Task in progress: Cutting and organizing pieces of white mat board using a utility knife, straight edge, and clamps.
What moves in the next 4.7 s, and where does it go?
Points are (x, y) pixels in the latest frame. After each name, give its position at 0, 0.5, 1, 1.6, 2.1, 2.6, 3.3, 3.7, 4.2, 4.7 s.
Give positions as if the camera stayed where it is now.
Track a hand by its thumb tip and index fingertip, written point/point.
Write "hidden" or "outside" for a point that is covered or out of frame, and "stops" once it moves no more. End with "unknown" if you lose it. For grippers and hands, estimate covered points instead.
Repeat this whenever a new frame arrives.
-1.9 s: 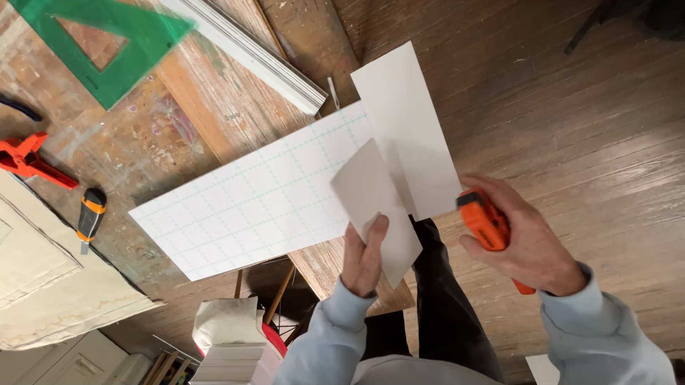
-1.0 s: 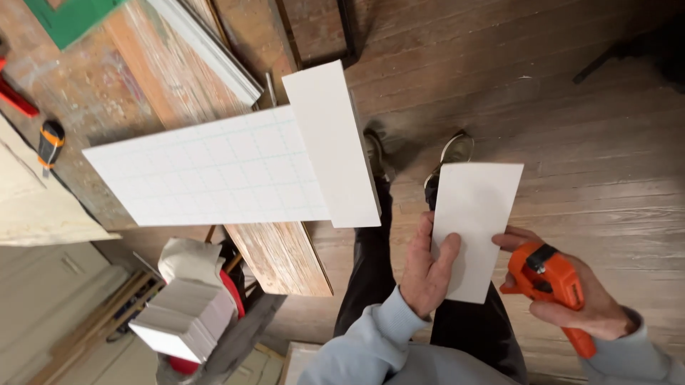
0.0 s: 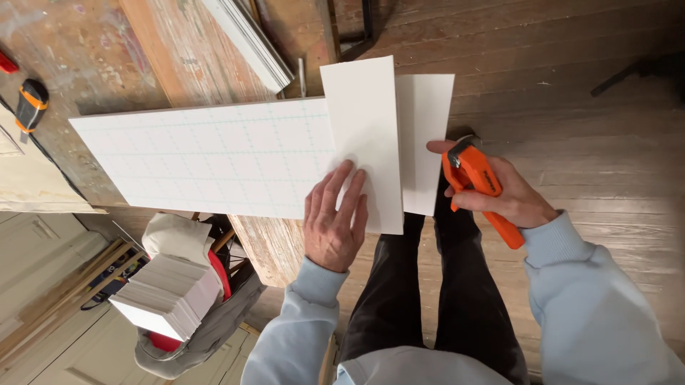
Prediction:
white mat board strip: (364, 141) (364, 141) (364, 141) (364, 141) (364, 141) (370, 145) (387, 138) (392, 133) (389, 132) (386, 133)
white mat board strip: (423, 139) (408, 133) (403, 171) (397, 111) hidden hidden hidden (431, 183) (428, 183) hidden
orange spring clamp: (477, 187) (457, 172) (441, 171) (436, 173) (436, 173) (438, 177) (456, 165) (462, 152) stops
left hand: (362, 195)/(361, 168) (359, 196)/(358, 170) (357, 194)/(357, 169) (359, 194)/(358, 171) (357, 245)/(359, 221) (361, 224)/(373, 196) (409, 240)/(408, 204) (408, 229)/(402, 194) (406, 224)/(403, 189) (400, 217)/(402, 183)
right hand: (457, 203)/(432, 151) (440, 188)/(420, 137) (429, 185)/(405, 139) (425, 186)/(406, 140) (427, 184)/(406, 142) (429, 187)/(408, 147) (453, 172)/(425, 153) (460, 155)/(426, 136) (461, 154)/(425, 132) (454, 157)/(425, 132)

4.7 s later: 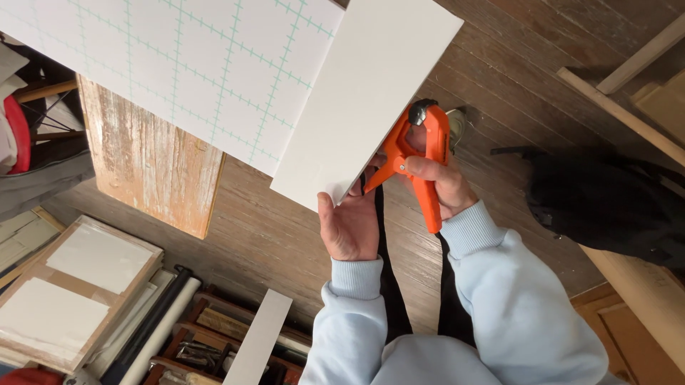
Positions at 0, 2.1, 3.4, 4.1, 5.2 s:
white mat board strip: (362, 98) (365, 110) (368, 99) (361, 101) (339, 103)
white mat board strip: hidden hidden (440, 81) (422, 85) (394, 91)
orange spring clamp: (415, 157) (544, 379) (442, 130) (422, 123) (421, 122)
left hand: (320, 195)/(336, 157) (327, 190)/(324, 166) (333, 186)/(325, 163) (327, 188)/(329, 172) (360, 217)/(307, 193)
right hand: (410, 165)/(391, 119) (552, 383)/(571, 362) (455, 152)/(483, 148) (436, 159)/(462, 137) unknown

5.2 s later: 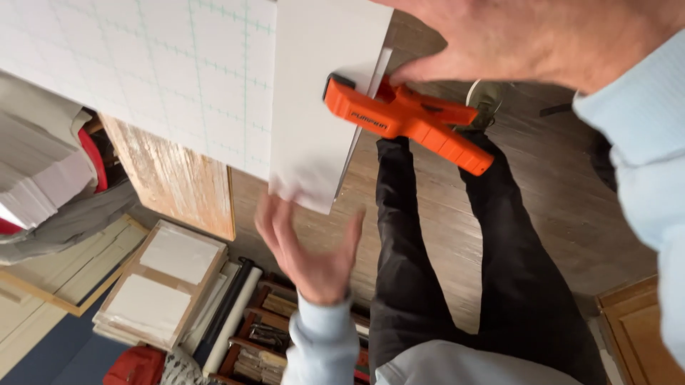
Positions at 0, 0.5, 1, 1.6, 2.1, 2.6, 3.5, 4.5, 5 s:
white mat board strip: (321, 96) (323, 84) (311, 83) (306, 81) (306, 81) (306, 81) (306, 81) (306, 81) (306, 152)
white mat board strip: (379, 73) (385, 62) (381, 57) hidden hidden hidden (377, 67) hidden hidden
orange spring clamp: hidden hidden hidden hidden hidden hidden (397, 301) (421, 248) (449, 249)
left hand: (361, 213)/(299, 195) (361, 147)/(283, 109) (353, 149)/(271, 111) (334, 172)/(243, 114) (372, 145)/(359, 124) (383, 157)/(373, 138) (398, 332)/(374, 256) (311, 204)/(316, 177) (306, 182)/(308, 168)

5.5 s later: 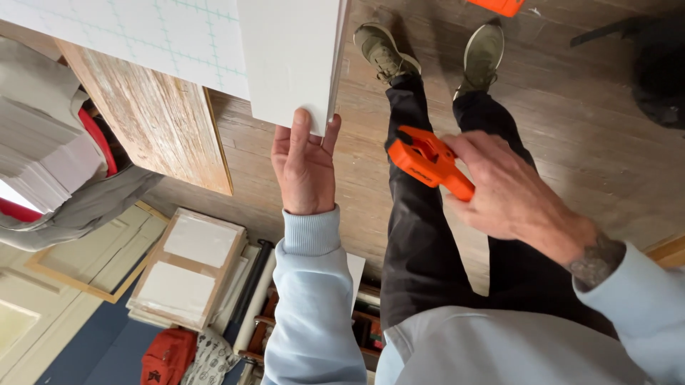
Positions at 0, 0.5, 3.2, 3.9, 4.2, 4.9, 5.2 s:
long white board stack with green grid: (161, 30) (161, 30) outside outside outside outside outside
white mat board strip: (291, 53) (284, 55) (116, 149) (264, 71) (188, 47) (9, 36) outside
orange spring clamp: (496, 5) (496, 5) hidden (267, 18) (185, 27) (19, 54) outside
orange spring clamp: (430, 163) (399, 118) (99, 201) (247, 149) (167, 137) (22, 142) outside
left hand: (296, 119)/(298, 106) (305, 119)/(303, 102) (53, 87)/(63, 62) (23, 48)/(90, 54) outside/(61, 40) outside/(4, 29) outside
right hand: (454, 197)/(445, 138) (426, 156)/(431, 128) unknown

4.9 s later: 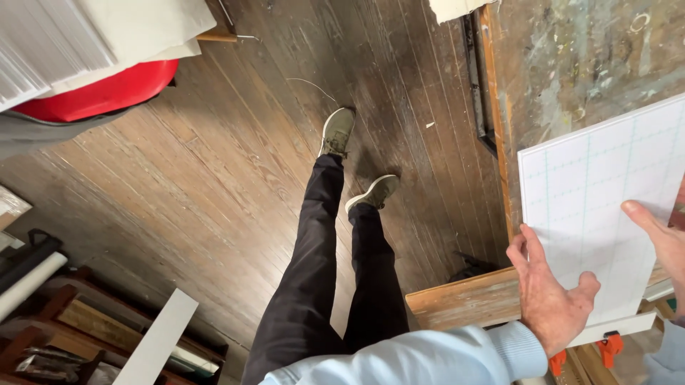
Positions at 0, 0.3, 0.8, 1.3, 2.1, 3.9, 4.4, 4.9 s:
long white board stack with green grid: (599, 214) (601, 211) (608, 219) (600, 221) (598, 212) (600, 256) (570, 307) (609, 252)
white mat board strip: (605, 329) (606, 331) (602, 337) (601, 338) (591, 338) (588, 371) (565, 352) (582, 373)
orange spring clamp: (611, 348) (616, 348) (625, 352) (620, 353) (621, 347) hidden hidden hidden
orange spring clamp: (557, 361) (561, 360) (571, 362) (565, 363) (567, 362) hidden (574, 371) (594, 379)
left hand: (592, 279)/(517, 229) (596, 277)/(519, 226) (598, 271)/(521, 215) (598, 270)/(518, 215) (616, 269)/(512, 214) (579, 247)/(551, 211) (586, 242)/(566, 242) (579, 254)/(547, 208)
right hand: (625, 206)/(640, 183) (631, 206)/(656, 185) (636, 193)/(682, 156) (634, 190)/(676, 156) (631, 181)/(667, 156) unknown

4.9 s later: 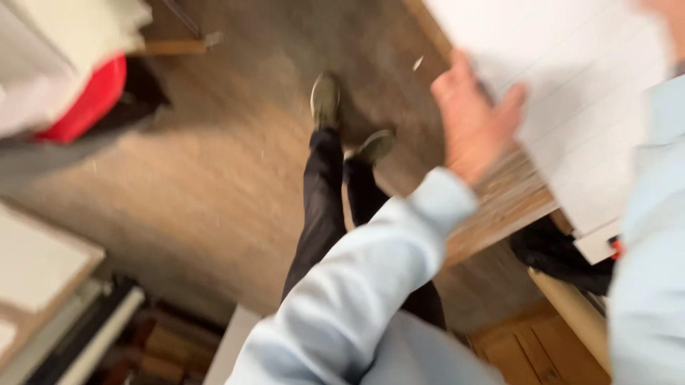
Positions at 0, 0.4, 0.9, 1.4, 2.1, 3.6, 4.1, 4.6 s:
long white board stack with green grid: (578, 75) (587, 58) (611, 79) stops
white mat board strip: (597, 244) outside outside stops
orange spring clamp: (616, 248) outside outside stops
silver metal straight edge: hidden outside outside outside (601, 55) (630, 63) (625, 55) (577, 81)
green plastic set square: hidden hidden hidden outside hidden hidden outside (599, 141)
left hand: (526, 85)/(474, 49) (534, 89)/(583, 19) (536, 92)/(590, 23) (534, 85)/(580, 25) (541, 66)/(573, 12) (568, 123)/(630, 78) (562, 117)/(629, 66) (524, 163)/(624, 87)

